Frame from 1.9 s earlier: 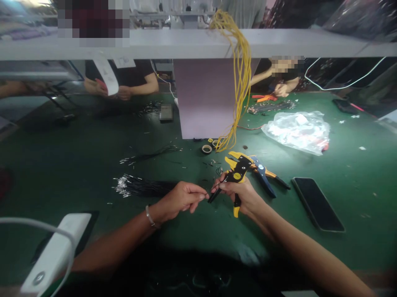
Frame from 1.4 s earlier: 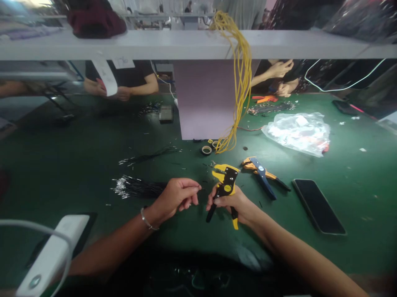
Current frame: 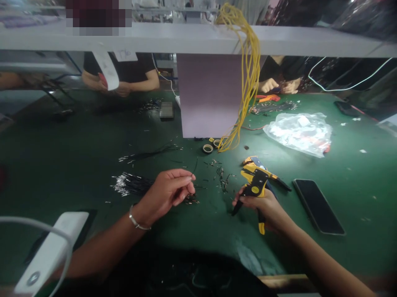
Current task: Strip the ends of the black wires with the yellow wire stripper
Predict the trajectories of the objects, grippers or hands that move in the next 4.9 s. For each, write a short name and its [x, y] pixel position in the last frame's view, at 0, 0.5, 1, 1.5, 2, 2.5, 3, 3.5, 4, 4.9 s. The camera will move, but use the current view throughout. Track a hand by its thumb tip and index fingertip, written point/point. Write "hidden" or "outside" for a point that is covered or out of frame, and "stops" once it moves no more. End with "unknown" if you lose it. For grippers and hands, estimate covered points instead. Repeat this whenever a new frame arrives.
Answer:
yellow and black wire stripper: [256, 188] [240, 175] [239, 188] [231, 215] [225, 220] [228, 217] [233, 218] [230, 216] stops
single thin black wire: [194, 173] [199, 220] [209, 294] [199, 201] stops
left hand: [193, 178]/[195, 181] [197, 222]/[205, 227] unknown
right hand: [240, 199]/[241, 194] [225, 183]/[228, 182] [225, 202]/[223, 194] [227, 241]/[215, 235] [222, 247]/[212, 241] [220, 243]/[213, 243] [229, 245]/[216, 245] [226, 242]/[216, 243] [217, 237]/[214, 237] [215, 233]/[217, 229]

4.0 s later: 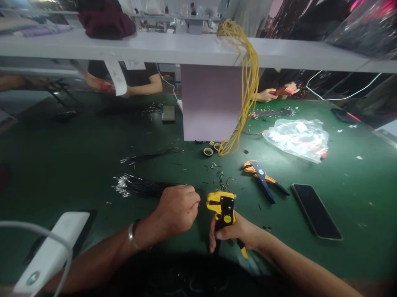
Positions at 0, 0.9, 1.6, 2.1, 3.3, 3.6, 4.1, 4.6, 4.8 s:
single thin black wire: [199, 201] [198, 201] [190, 199] [192, 195] [190, 199] [190, 198] [195, 195] [192, 184] [194, 183]
left hand: [195, 201]/[193, 210] [194, 200]/[193, 210] [189, 203]/[186, 209] [189, 194]/[192, 197] [186, 198]/[184, 204] [186, 198]/[184, 205] [186, 196]/[189, 198] [193, 180]/[194, 186] [197, 182]/[198, 182]
right hand: [217, 239]/[214, 239] [215, 235]/[217, 231] [215, 231]/[218, 232] [217, 232]/[216, 233] [214, 233]/[214, 233] [213, 235]/[216, 236] [216, 232]/[217, 231] [217, 229]/[216, 230] [217, 229]/[216, 233]

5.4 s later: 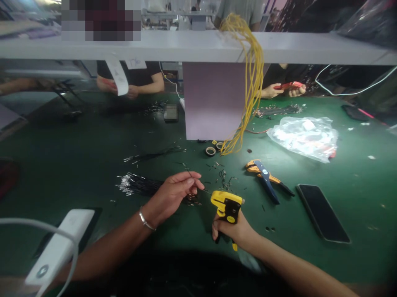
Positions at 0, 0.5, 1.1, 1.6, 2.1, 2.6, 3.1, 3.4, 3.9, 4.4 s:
yellow and black wire stripper: [231, 215] [225, 227] [217, 222] [216, 226] [217, 221] [218, 217] [217, 219] [218, 216] [216, 215] [223, 197]
single thin black wire: [194, 180] [190, 186] [187, 184] [187, 184] [187, 186] [189, 191] [191, 193] [189, 187] [188, 184] [189, 194]
left hand: [196, 180]/[201, 179] [192, 187]/[200, 188] [192, 188]/[195, 191] [191, 186]/[194, 190] [192, 190]/[193, 194] [193, 193]/[196, 198] [193, 192]/[196, 196] [191, 189]/[194, 193] [190, 187]/[193, 189] [189, 193]/[194, 196]
right hand: [214, 225]/[217, 228] [212, 232]/[221, 236] [210, 229]/[218, 231] [209, 232]/[218, 234] unknown

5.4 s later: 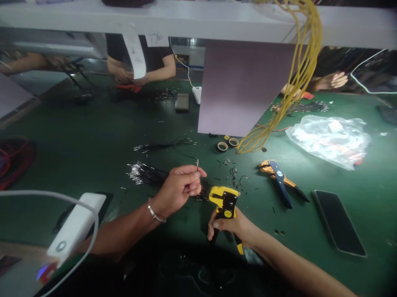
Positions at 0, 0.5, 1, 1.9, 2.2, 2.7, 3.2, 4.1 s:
yellow and black wire stripper: [228, 211] [226, 213] [226, 214] [226, 218] [226, 218] [227, 217] [228, 215] [247, 203]
single thin black wire: [198, 172] [200, 177] [206, 188] [215, 206] [202, 184] [215, 208] [217, 207] [199, 182]
left hand: [202, 174]/[205, 177] [206, 180]/[209, 182] [210, 191]/[212, 196] [219, 209]/[222, 214] [205, 185]/[209, 189] [215, 208]/[221, 213] [217, 209]/[223, 214] [206, 185]/[209, 187]
right hand: [213, 226]/[213, 225] [211, 228]/[214, 228] [213, 227]/[215, 231] [216, 229]/[220, 236] [218, 228]/[221, 236] [219, 229]/[220, 235] [219, 226]/[222, 232] [229, 208]/[230, 209]

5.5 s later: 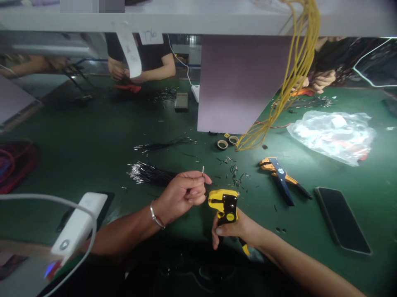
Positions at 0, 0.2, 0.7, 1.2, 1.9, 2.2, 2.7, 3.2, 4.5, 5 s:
yellow and black wire stripper: [230, 214] [230, 214] [231, 214] [230, 216] [233, 206] [230, 209] [227, 211] [228, 214] [227, 214] [225, 214]
single thin black wire: [202, 179] [202, 178] [201, 178] [200, 176] [193, 169] [195, 169] [199, 173] [201, 175] [200, 179] [197, 177]
left hand: [205, 181]/[208, 184] [205, 180]/[207, 182] [205, 180]/[207, 182] [204, 178]/[207, 181] [196, 170]/[199, 171] [198, 171]/[200, 172] [202, 174]/[205, 176] [204, 177]/[207, 179] [205, 183]/[207, 185] [204, 180]/[205, 183]
right hand: [215, 233]/[216, 231] [215, 233]/[218, 233] [215, 231]/[219, 232] [221, 231]/[221, 238] [219, 221]/[219, 219] [216, 226]/[216, 226] [215, 230]/[213, 229] [213, 230]/[216, 232] [220, 232]/[221, 239] [222, 231]/[221, 240]

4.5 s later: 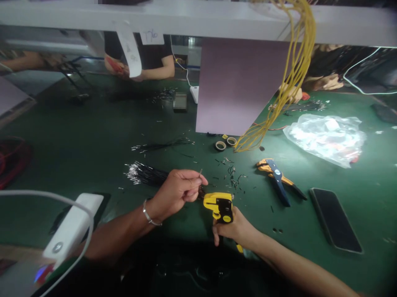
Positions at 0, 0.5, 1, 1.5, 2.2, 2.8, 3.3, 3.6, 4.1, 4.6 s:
yellow and black wire stripper: [225, 215] [223, 215] [226, 213] [224, 213] [226, 208] [226, 209] [231, 206] [234, 205] [236, 203] [238, 204]
single thin black wire: [199, 180] [197, 178] [202, 184] [198, 178] [201, 180] [199, 178] [199, 174] stops
left hand: [205, 184]/[206, 186] [204, 181]/[205, 184] [206, 186]/[208, 189] [204, 182]/[206, 184] [206, 183]/[207, 185] [204, 181]/[205, 182] [203, 175]/[205, 177] [201, 173]/[207, 170] [197, 173]/[202, 167] [197, 173]/[200, 175]
right hand: [218, 233]/[219, 240] [220, 232]/[220, 241] [220, 229]/[219, 237] [220, 230]/[219, 239] [223, 227]/[222, 236] [223, 226]/[225, 236] [222, 223]/[223, 227] [224, 222]/[224, 226] [226, 220]/[226, 223] [227, 218]/[227, 221]

